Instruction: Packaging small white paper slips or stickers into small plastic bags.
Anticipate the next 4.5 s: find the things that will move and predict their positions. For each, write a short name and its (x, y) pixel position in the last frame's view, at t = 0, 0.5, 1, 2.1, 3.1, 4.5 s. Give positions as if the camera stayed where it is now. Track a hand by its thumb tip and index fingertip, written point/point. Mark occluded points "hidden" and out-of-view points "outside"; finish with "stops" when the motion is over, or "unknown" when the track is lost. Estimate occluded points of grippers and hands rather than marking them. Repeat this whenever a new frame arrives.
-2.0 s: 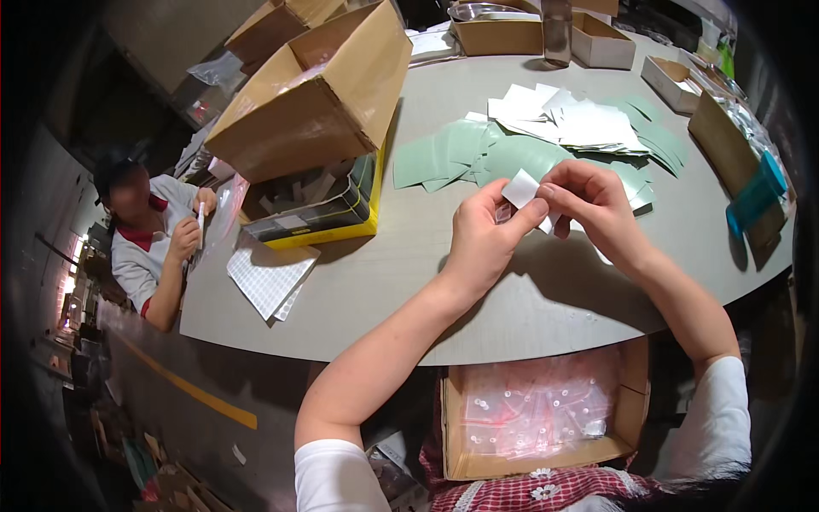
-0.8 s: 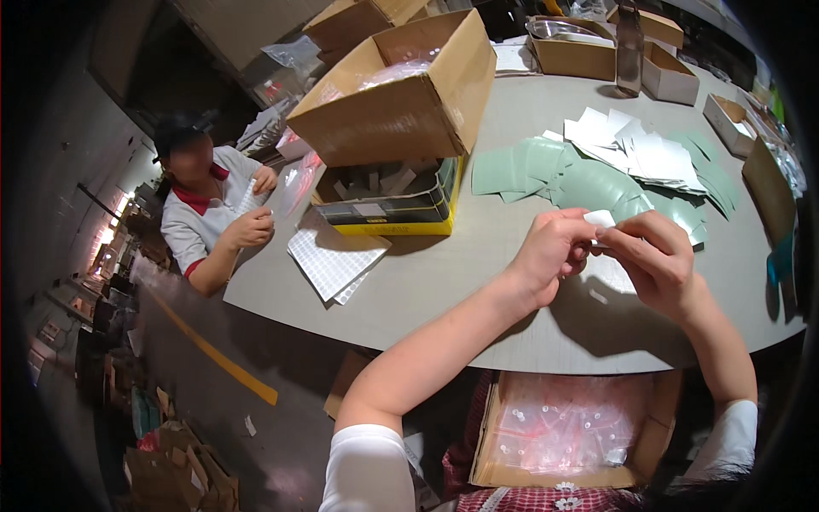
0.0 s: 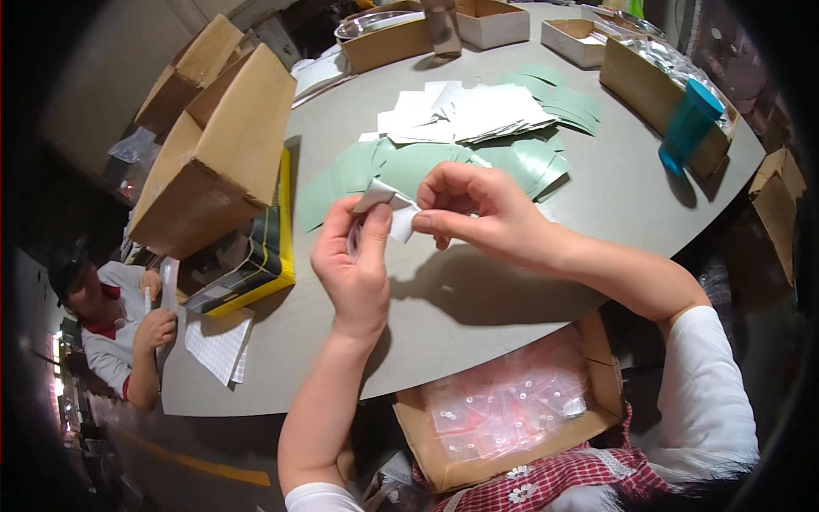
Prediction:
folded white paper slip: (390, 205) (389, 187) (404, 192) (389, 208) (418, 206) (433, 175)
small clear plastic bag: (354, 238) (362, 219) (381, 225) hidden (378, 239) (379, 221)
left hand: (383, 208)/(381, 203) (385, 190)/(381, 189) (399, 198)/(395, 203) (386, 213)/(394, 200) (404, 211)/(420, 198) (407, 217)/(398, 227)
right hand: (422, 223)/(427, 214) (425, 199)/(418, 199) (429, 200)/(432, 198) (431, 230)/(415, 219) (437, 192)/(425, 182) (445, 173)/(428, 157)

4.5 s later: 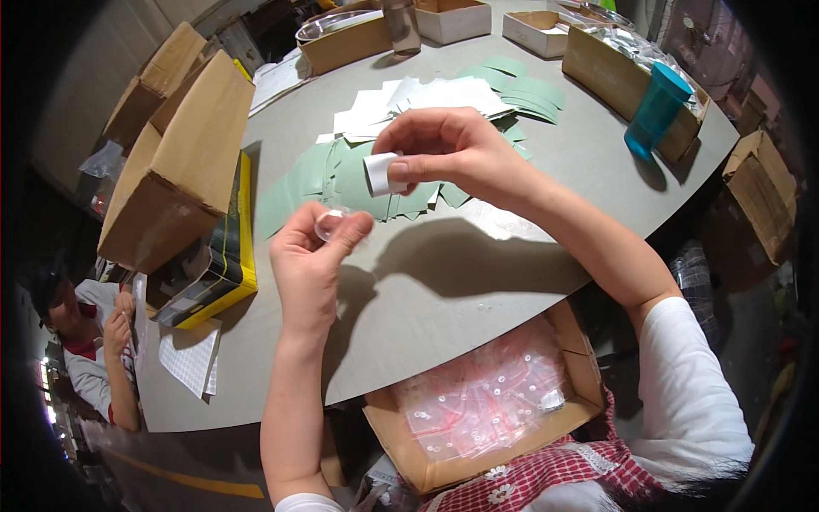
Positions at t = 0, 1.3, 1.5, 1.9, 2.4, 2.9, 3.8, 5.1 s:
folded white paper slip: (383, 174) (380, 211) (378, 216) (365, 247) (387, 240) (382, 264) hidden hidden
small clear plastic bag: (331, 224) (385, 249) (382, 251) (365, 244) (385, 236) (381, 258) hidden hidden
left hand: (359, 218)/(352, 230) (377, 213)/(408, 214) (371, 212)/(404, 210) (340, 198)/(373, 184) (361, 214)/(360, 217) (364, 228)/(361, 232) (330, 213)/(332, 207) (381, 211)/(394, 210)
right hand: (394, 171)/(377, 156) (382, 200)/(371, 181) (380, 206)/(377, 190) (381, 231)/(379, 218) (389, 225)/(384, 194) (371, 234)/(388, 229) (428, 118)/(423, 95) (492, 405)/(469, 402)

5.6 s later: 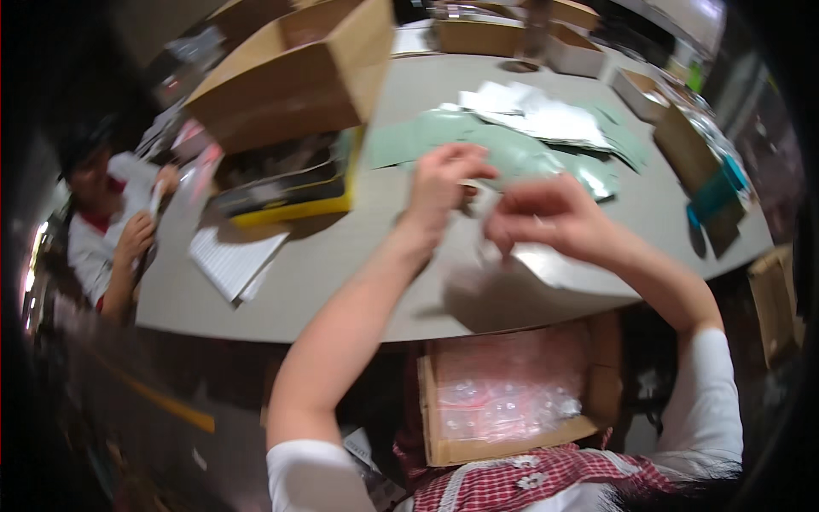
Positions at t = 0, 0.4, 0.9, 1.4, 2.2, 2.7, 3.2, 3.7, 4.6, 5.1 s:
small clear plastic bag: (486, 256) (496, 184) (490, 195) (482, 215) (483, 186) (495, 181) hidden hidden hidden (482, 192)
left hand: (476, 160)/(485, 158) (490, 173)/(486, 166) (467, 169)/(472, 168) (483, 174)/(488, 177) (513, 186)/(490, 194) (520, 183)/(500, 185) (502, 153)/(508, 167) (463, 150)/(450, 125) (494, 206)/(483, 198) (493, 196)/(478, 191)
right hand: (499, 234)/(497, 238) (518, 164)/(513, 171) (529, 173)/(526, 183) (523, 273)/(509, 273) (537, 186)/(515, 158) (530, 200)/(520, 168) (544, 165)/(535, 147) (549, 182)/(528, 154) (524, 259)/(483, 222) (524, 176)/(514, 144)

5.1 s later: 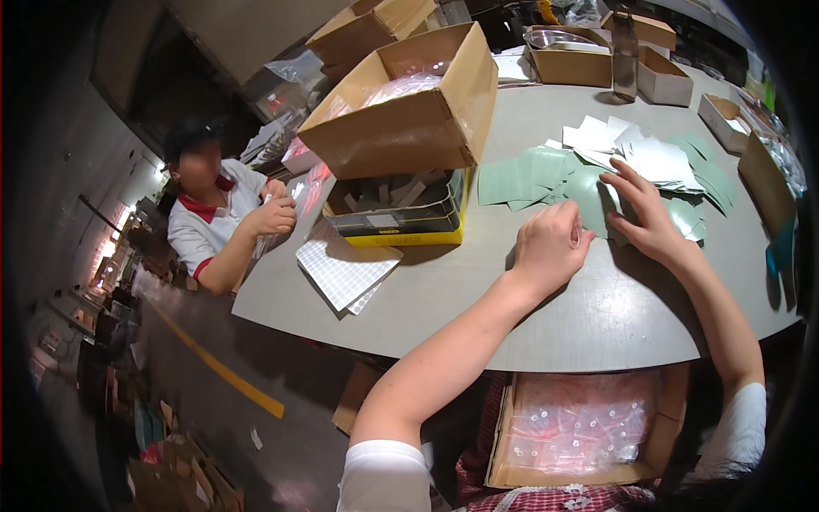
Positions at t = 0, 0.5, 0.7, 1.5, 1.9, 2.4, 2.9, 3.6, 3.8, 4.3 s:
small clear plastic bag: (576, 232) (573, 238) (559, 234) (530, 207) (536, 211) (532, 209) (537, 207) stops
green and white paper slip: (589, 196) (592, 189) (583, 190) (566, 201) (583, 208) (582, 203) (597, 201) (587, 221) stops
left hand: (586, 236)/(573, 231) (579, 238)/(571, 233) (577, 237)/(564, 233) (567, 199)/(564, 196) (580, 210)/(569, 194) (578, 215)/(567, 189) (556, 172)/(567, 190) (576, 208)/(573, 203) (575, 200)/(573, 201) (576, 202)/(576, 207)
right hand: (615, 217)/(607, 183) (616, 205)/(626, 199) (601, 210)/(612, 194) (609, 226)/(603, 216) (611, 212)/(599, 197) (615, 210)/(607, 208) (639, 203)/(617, 195) (598, 226)/(589, 234) (602, 220)/(587, 226) (604, 220)/(585, 228)

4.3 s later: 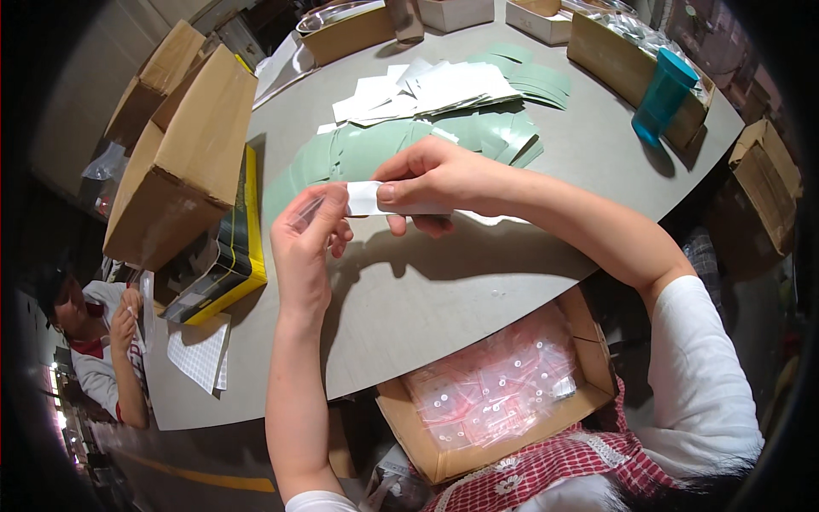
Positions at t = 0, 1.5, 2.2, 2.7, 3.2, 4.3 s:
small clear plastic bag: (305, 214) (280, 216) (290, 213) (292, 215) (319, 217) (297, 214)
green and white paper slip: (376, 198) (352, 203) (353, 199) (361, 200) (391, 227) (355, 174)
left hand: (340, 190)/(351, 191) (321, 190)/(316, 198) (330, 187)/(330, 194) (329, 188)/(327, 196) (360, 201)/(355, 212) (304, 176)/(320, 185)
right hand: (378, 194)/(371, 207) (374, 216)/(392, 225) (375, 206)/(394, 225) (385, 202)/(404, 222) (371, 206)/(418, 260) (372, 204)/(401, 239)

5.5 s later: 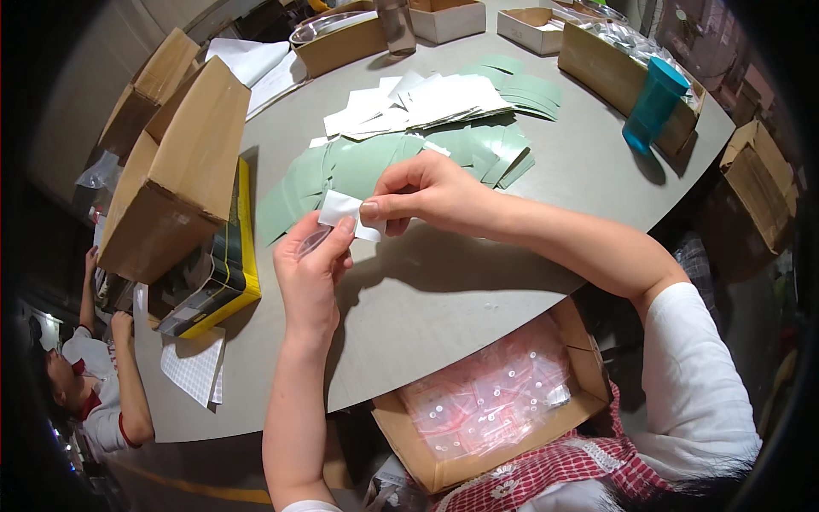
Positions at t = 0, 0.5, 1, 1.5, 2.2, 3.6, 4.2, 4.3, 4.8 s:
small clear plastic bag: (311, 242) (315, 246) hidden hidden (362, 234) (333, 269) (334, 254) (335, 252) (336, 240)
green and white paper slip: (348, 214) (348, 217) (349, 219) (352, 218) (367, 215) (349, 222) (370, 211) (371, 213) (367, 187)
left hand: (348, 219)/(351, 219) (355, 220)/(353, 215) (340, 211)/(351, 213) (342, 214)/(350, 211) (389, 218)/(383, 214) (343, 229)/(361, 216) (352, 211)/(369, 214) (350, 208)/(368, 214) (373, 227)/(371, 224)
right hand: (368, 209)/(373, 221) (369, 213)/(378, 225) (371, 211)/(379, 223) (372, 202)/(384, 212) (379, 207)/(386, 205) (384, 231)/(361, 224) (382, 198)/(371, 201) (382, 201)/(372, 203) (384, 184)/(372, 173)

